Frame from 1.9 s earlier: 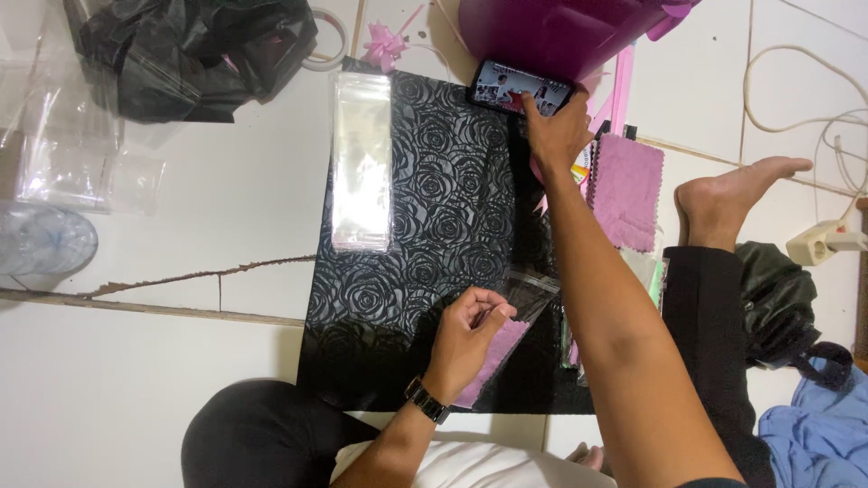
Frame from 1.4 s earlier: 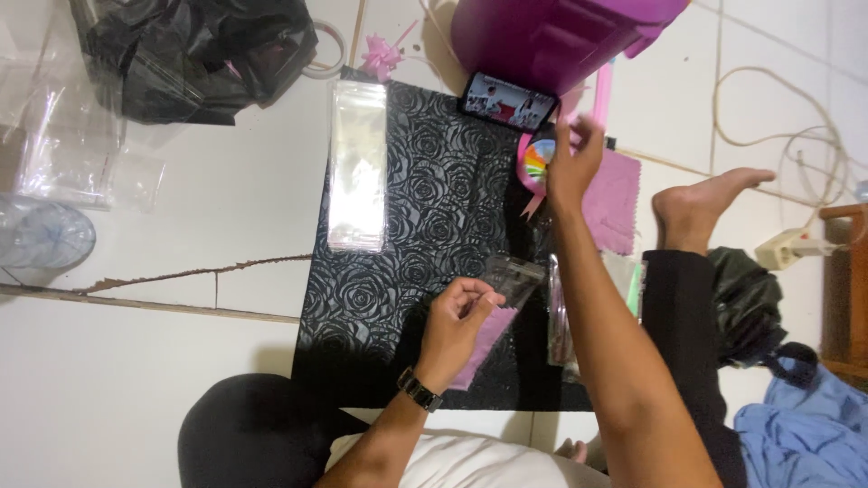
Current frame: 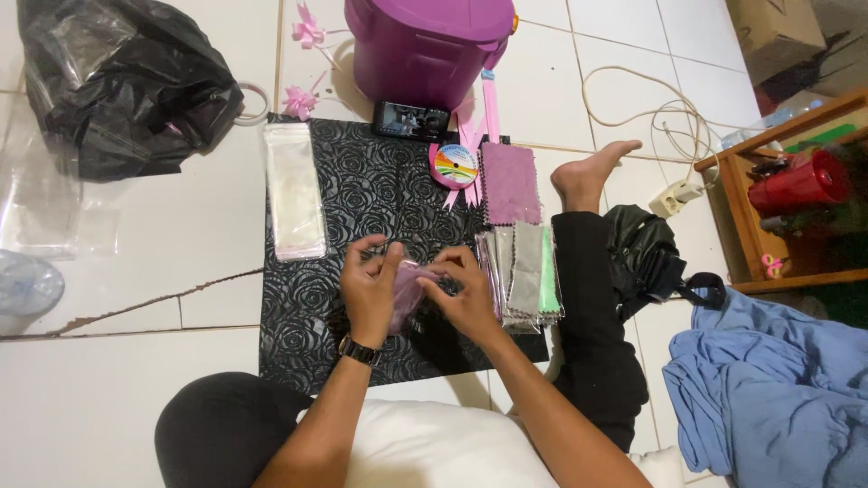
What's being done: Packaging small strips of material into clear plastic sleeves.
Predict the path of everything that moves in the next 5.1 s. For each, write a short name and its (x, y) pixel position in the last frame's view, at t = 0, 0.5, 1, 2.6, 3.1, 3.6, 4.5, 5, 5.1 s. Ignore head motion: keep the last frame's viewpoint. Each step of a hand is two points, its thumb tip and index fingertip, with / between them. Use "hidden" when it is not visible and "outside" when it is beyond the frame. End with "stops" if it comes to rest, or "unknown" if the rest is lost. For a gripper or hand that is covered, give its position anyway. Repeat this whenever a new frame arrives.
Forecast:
pink cloth in clear sleeve: (407, 289) (470, 284) (531, 241) (532, 269) stops
white pillow: (441, 446) (441, 446) (441, 446) outside outside outside (431, 484) stops
left hand: (399, 245)/(388, 238) (410, 258)/(409, 260) (415, 280)/(415, 280) unknown
right hand: (418, 280)/(423, 270) (489, 239)/(487, 239) (516, 254)/(554, 233) outside outside outside (477, 212)/(478, 212) (493, 195)/(494, 199) (492, 195)/(493, 198)

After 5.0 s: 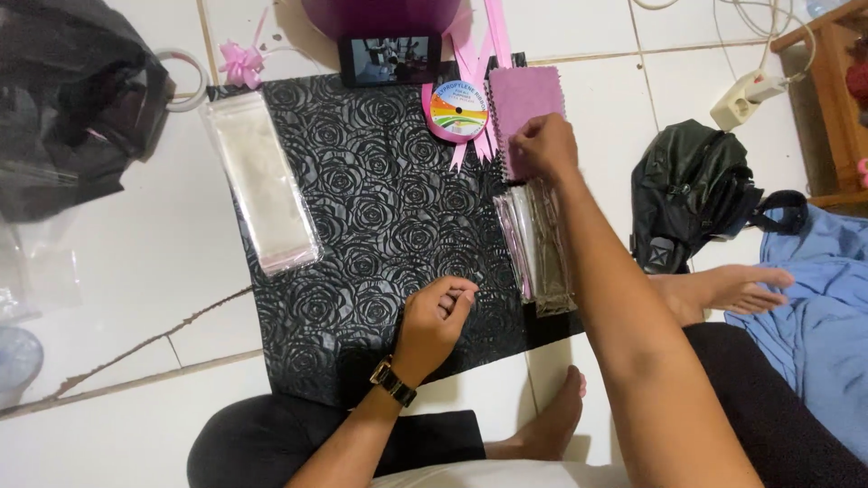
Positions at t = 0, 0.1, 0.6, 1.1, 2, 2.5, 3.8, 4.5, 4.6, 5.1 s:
grey and pink zigzag-edged cloth: (523, 111) (526, 110) (530, 112) (430, 366) (431, 276) (404, 267) (407, 280) (381, 286) (386, 284) (435, 278)
left hand: (468, 297)/(475, 291) (467, 294)/(473, 289) (453, 287)/(459, 279) (428, 340)/(423, 298) (388, 283)/(389, 276) (381, 289)/(378, 276) (378, 271)/(373, 281) (142, 266)/(106, 262) (142, 273)/(83, 262) (158, 292)/(132, 291)
right hand: (513, 139)/(516, 143) (513, 139)/(513, 142) (557, 94)/(558, 94) (460, 301)/(461, 302) (467, 266)/(447, 253) (454, 284)/(447, 275) (426, 263)/(425, 263) (401, 287)/(405, 269) (401, 288)/(405, 272) (425, 278)/(423, 260)

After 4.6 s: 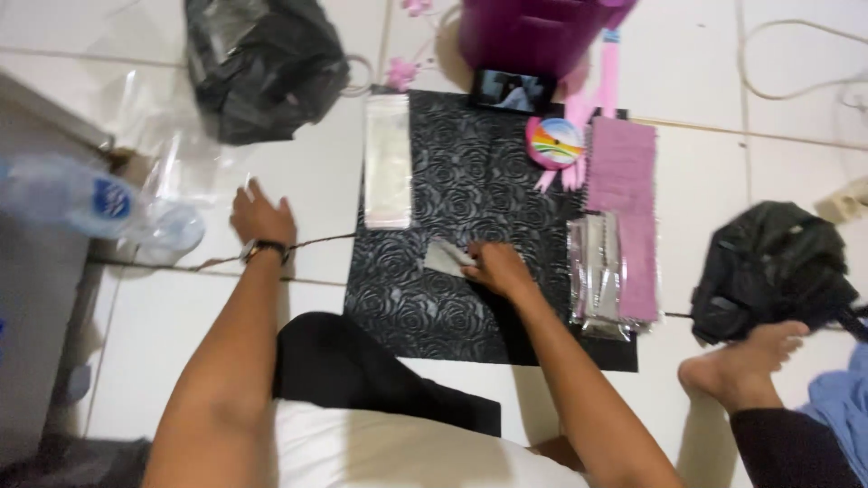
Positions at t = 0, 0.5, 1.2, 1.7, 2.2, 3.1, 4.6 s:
grey and pink zigzag-edged cloth: (454, 260) (498, 255) (537, 263) (546, 245) (527, 251) (509, 266) (501, 253)
clear plastic sleeve: hidden hidden (474, 178) (489, 193) (500, 216) (451, 207) (467, 228)
left hand: (283, 200)/(251, 181) (289, 216)/(274, 209) (468, 177)/(457, 161) (477, 242)/(467, 223) (496, 273)/(495, 262) (468, 225)/(472, 219) (464, 233)/(453, 237)
right hand: (464, 273)/(471, 262) (489, 260)/(491, 247) (522, 247)/(518, 247) (535, 227)/(527, 226) (504, 231)/(513, 242) (493, 268)/(504, 272) (490, 231)/(494, 240)

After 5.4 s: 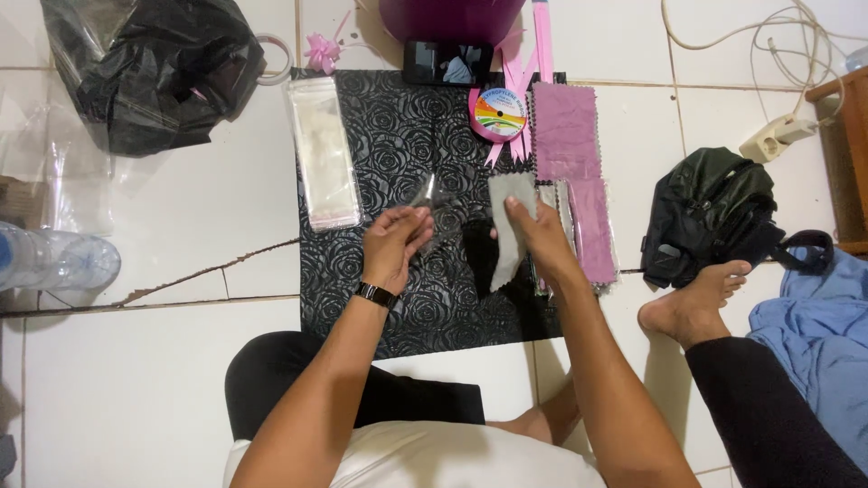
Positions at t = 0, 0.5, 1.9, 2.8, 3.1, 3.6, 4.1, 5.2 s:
grey and pink zigzag-edged cloth: (510, 228) (467, 257) (460, 260) (451, 256) (453, 259) (455, 256) stops
clear plastic sleeve: (429, 210) (415, 193) (426, 196) (432, 199) (425, 195) (423, 193) (414, 195) (424, 198)
left hand: (422, 212)/(414, 211) (419, 207)/(410, 205) (426, 210)/(416, 210) (442, 216)/(439, 202) (450, 224)/(446, 204) (430, 213)/(442, 201) (453, 223)/(443, 195) (451, 227)/(440, 193)
right hand: (494, 199)/(495, 210) (448, 235)/(455, 239) (449, 234)/(454, 238) (453, 227)/(453, 230) (450, 227)/(454, 230) (449, 223)/(458, 210) (449, 216)/(455, 202) (455, 212)/(452, 205)

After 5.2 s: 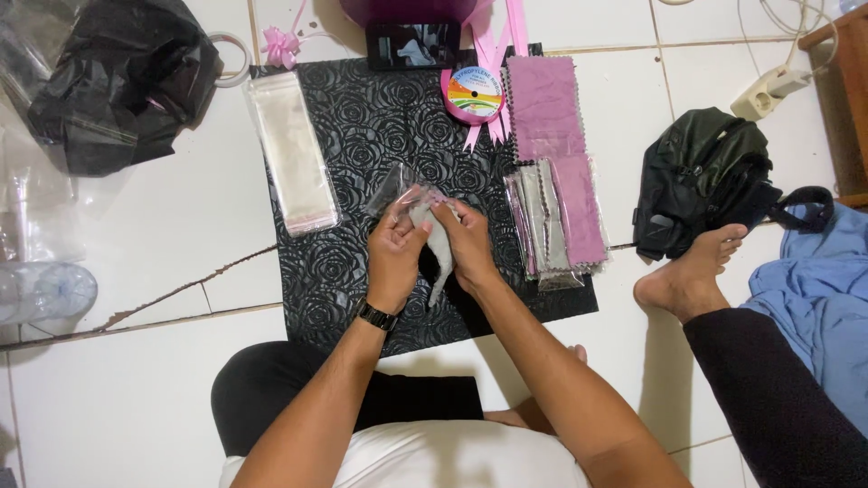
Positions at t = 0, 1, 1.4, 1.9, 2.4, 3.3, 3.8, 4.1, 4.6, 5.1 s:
grey and pink zigzag-edged cloth: (437, 247) (431, 234) (441, 236) (443, 231) (430, 226) (417, 200) (389, 197) (432, 200) (486, 206) (423, 246)
clear plastic sleeve: (397, 192) (400, 180) (402, 179) (429, 196) (416, 194) (409, 194) (386, 194) (432, 200) (486, 206) (422, 233)
left hand: (428, 221)/(413, 186) (426, 222)/(415, 194) (446, 238)/(438, 208) (439, 235)/(441, 216) (427, 226)/(430, 216) (435, 228)/(441, 225) (419, 217)/(416, 212) (391, 212)/(412, 222) (482, 269)/(436, 189) (418, 219)/(432, 214)
right hand: (432, 204)/(429, 197) (418, 208)/(421, 203) (430, 205)/(438, 205) (434, 206)/(447, 209) (424, 218)/(436, 220) (430, 217)/(437, 217) (437, 225)/(442, 217) (474, 186)/(469, 194) (516, 180)/(512, 202) (422, 215)/(432, 179)

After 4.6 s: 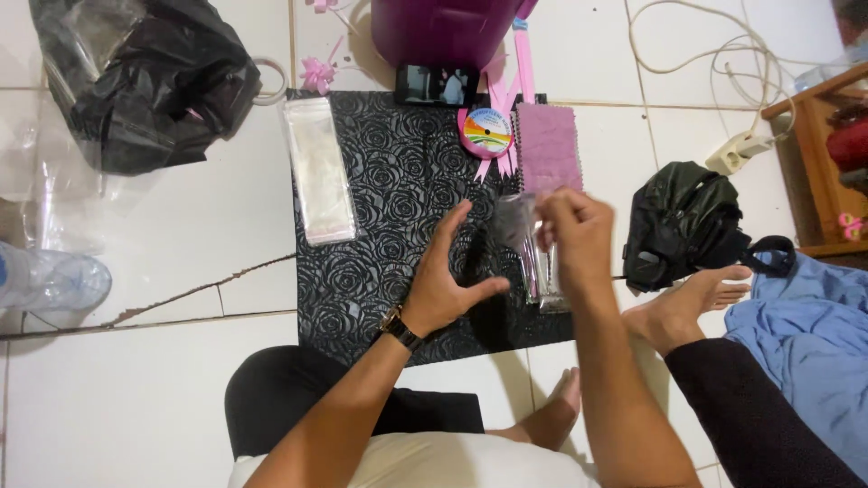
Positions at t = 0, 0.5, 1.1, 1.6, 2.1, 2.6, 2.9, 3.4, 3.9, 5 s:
grey and pink zigzag-edged cloth: (513, 222) (451, 254) (439, 248) (442, 247) (444, 244) (437, 250) (430, 253) (467, 263) (580, 238) hidden
clear plastic sleeve: (513, 222) (451, 243) (441, 234) (445, 232) (446, 232) (441, 235) (431, 245) (467, 263) (580, 238) hidden
left hand: (506, 278)/(468, 205) (447, 230)/(459, 227) (425, 214)/(432, 215) (440, 220)/(431, 215) (437, 215)/(434, 214) (425, 210)/(430, 220) (419, 209)/(420, 221) (460, 232)/(453, 228) (460, 246)/(457, 239) (456, 246)/(454, 241)
right hand: (541, 201)/(536, 220) (457, 225)/(465, 195) (452, 227)/(452, 217) (452, 221)/(461, 200) (452, 219)/(459, 212) (463, 215)/(463, 213) (439, 239)/(443, 212) (492, 209)/(489, 204) (584, 199)/(601, 181) (530, 162)/(537, 158)

